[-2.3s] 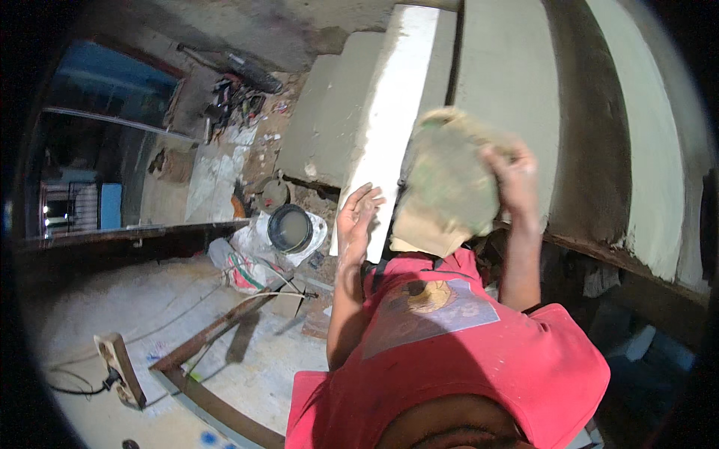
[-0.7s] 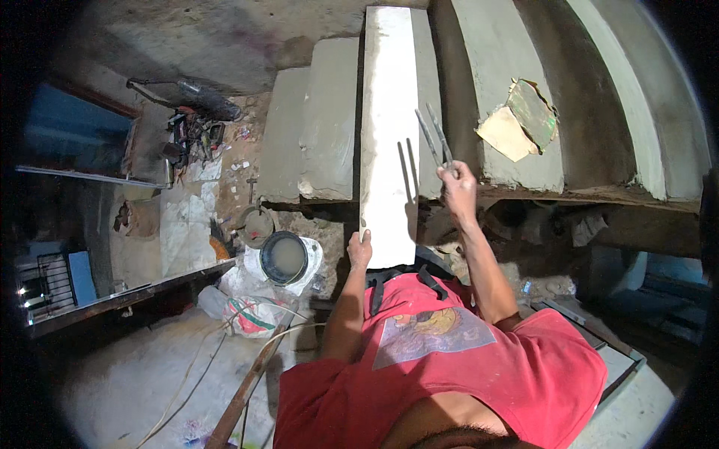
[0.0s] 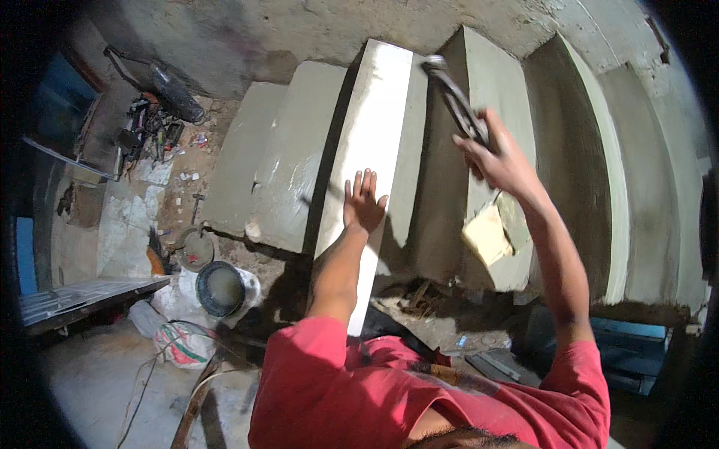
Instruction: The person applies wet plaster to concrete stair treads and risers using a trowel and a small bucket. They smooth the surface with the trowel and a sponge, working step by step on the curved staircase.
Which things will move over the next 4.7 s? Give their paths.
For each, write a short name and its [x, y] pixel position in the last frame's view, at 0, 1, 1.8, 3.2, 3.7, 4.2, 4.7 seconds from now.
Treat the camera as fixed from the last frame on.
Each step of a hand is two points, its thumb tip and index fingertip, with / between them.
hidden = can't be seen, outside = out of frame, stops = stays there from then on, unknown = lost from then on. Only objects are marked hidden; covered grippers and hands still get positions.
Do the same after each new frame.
long white board: [366, 168] [366, 168] [366, 168] [353, 186] [345, 197] [341, 203] [391, 206]
long-handled metal pincers: [458, 103] [397, 56] [506, 93] [523, 216] stops
left hand: [385, 197]/[372, 173] [371, 204]/[371, 183] [378, 199]/[368, 177] [316, 275]/[310, 278] [311, 273]/[305, 274] [317, 277]/[314, 284] [337, 299]/[335, 297]
right hand: [462, 144]/[468, 124] [402, 59]/[401, 52] [506, 106]/[512, 112] [361, 292]/[362, 302] [358, 287]/[356, 289] [384, 293]/[389, 288] [280, 291]/[297, 288]

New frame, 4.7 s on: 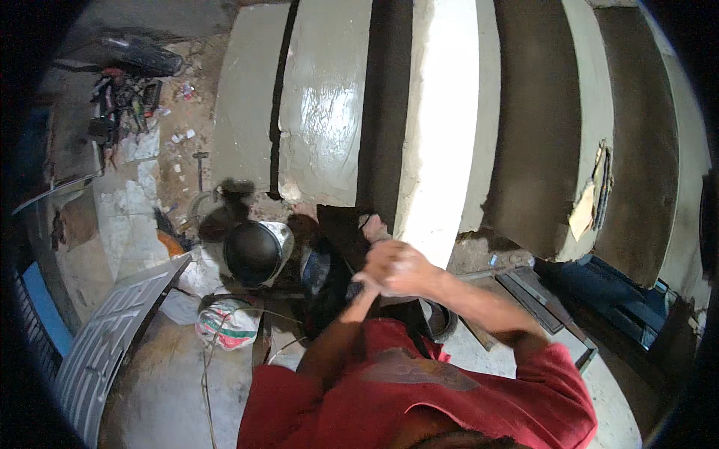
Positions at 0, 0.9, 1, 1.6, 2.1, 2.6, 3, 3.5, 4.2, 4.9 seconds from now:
long white board: [440, 135] [468, 163] [468, 163] [463, 162] [468, 146] [477, 133] [545, 190] [614, 170] [691, 218] [494, 169]
left hand: [405, 258]/[398, 252] [411, 283]/[402, 265] [411, 284]/[404, 267] [412, 281]/[404, 264] [430, 288]/[424, 273] [480, 318]/[473, 309] [553, 359]/[536, 348] [535, 71]/[554, 98] unknown
right hand: [362, 283]/[382, 275] [365, 268]/[369, 269] [362, 268]/[366, 271] [364, 266]/[370, 268] [381, 270]/[385, 269] [482, 333]/[505, 308] [538, 396]/[548, 394] unknown

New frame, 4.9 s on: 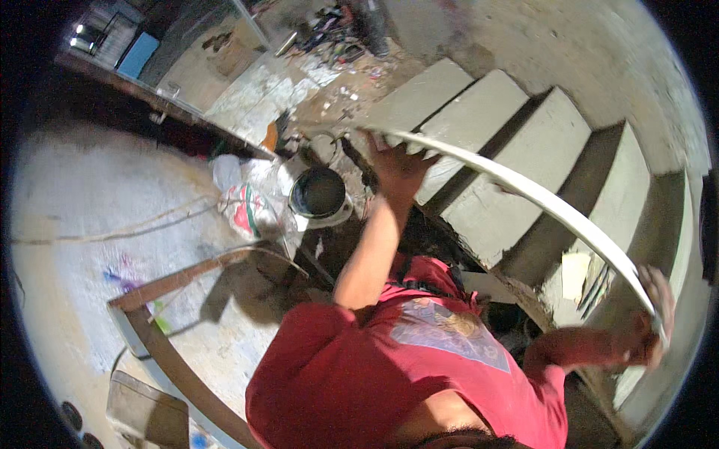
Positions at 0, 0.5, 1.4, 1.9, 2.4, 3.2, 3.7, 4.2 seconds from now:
long white board: [526, 189] [468, 215] [423, 6] [415, 19] [391, 62] stops
left hand: [356, 134]/[396, 115] [404, 156]/[401, 135] [330, 82]/[337, 85] [290, 149]/[295, 154] [285, 138]/[287, 140] [333, 121]/[331, 127] [315, 191]/[311, 198] [312, 219]/[311, 217]
right hand: [628, 336]/[655, 279] [591, 300]/[607, 268] outside outside [418, 142]/[427, 138] [414, 273]/[412, 282] [437, 289]/[437, 291] [427, 286]/[429, 288]

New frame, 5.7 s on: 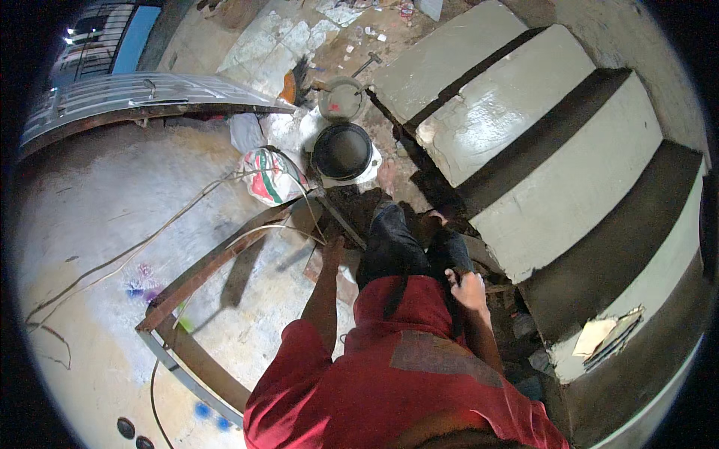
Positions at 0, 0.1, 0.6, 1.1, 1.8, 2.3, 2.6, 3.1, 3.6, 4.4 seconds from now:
pointed trowel: hidden hidden [318, 81] [318, 81] [328, 84] [349, 98] [352, 102] [360, 107] [353, 117] [352, 108]
left hand: [335, 235]/[340, 234] [338, 231]/[338, 232] [326, 128]/[322, 131] [343, 112]/[339, 114] [334, 118]/[330, 124] [336, 118]/[335, 124] [335, 126]/[335, 131] [326, 126]/[327, 129] [314, 130]/[315, 131] [317, 122]/[320, 120]
right hand: [451, 278]/[454, 274] [446, 275]/[452, 273] [386, 219]/[389, 223] [334, 104]/[329, 94] [325, 88]/[322, 86] [358, 106]/[361, 104] [350, 114]/[355, 113] [354, 115]/[357, 121] [362, 127]/[362, 135] [372, 124]/[369, 135]

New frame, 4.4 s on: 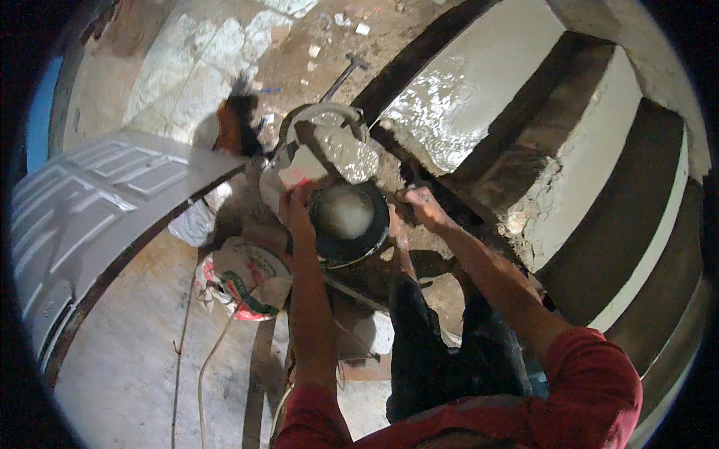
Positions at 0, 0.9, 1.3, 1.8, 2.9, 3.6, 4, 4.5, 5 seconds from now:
pointed trowel: [368, 171] [694, 249] [687, 181] [684, 180] [682, 166] [680, 174] [680, 165] stops
left hand: [297, 189]/[299, 183] [612, 286]/[622, 262] [615, 262]/[631, 240] [620, 269]/[630, 242] [652, 225]/[662, 200] [651, 224]/[659, 200] [641, 225]/[646, 198] [652, 225]/[659, 200] unknown
right hand: [407, 193]/[403, 212] [669, 284]/[657, 281] [678, 194]/[670, 195] [679, 196]/[671, 193] [681, 178]/[674, 181] [679, 185]/[672, 188] [677, 179]/[669, 180] [680, 177]/[674, 177] [680, 183]/[674, 185]

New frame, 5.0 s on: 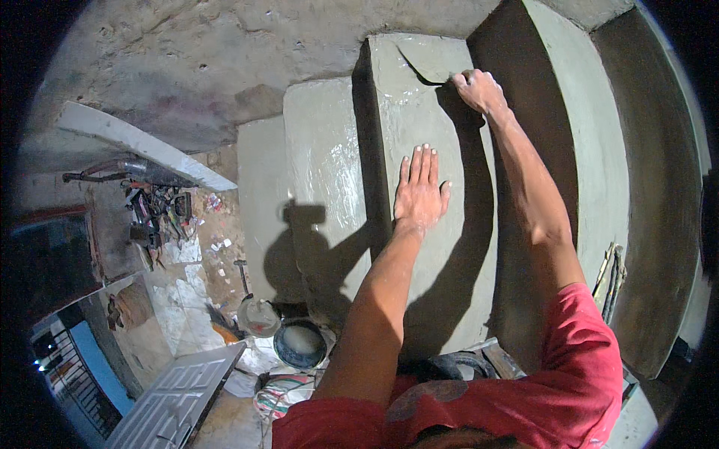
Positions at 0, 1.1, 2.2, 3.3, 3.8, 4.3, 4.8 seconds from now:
pointed trowel: [434, 70] [441, 227] [423, 190] [358, 234] [366, 141] stops
right hand: [456, 75]/[464, 80] [472, 238]/[478, 233] [452, 207]/[460, 201] [365, 249]/[370, 252] [364, 150]/[363, 158] [366, 141]/[362, 146] [369, 141]/[362, 147]

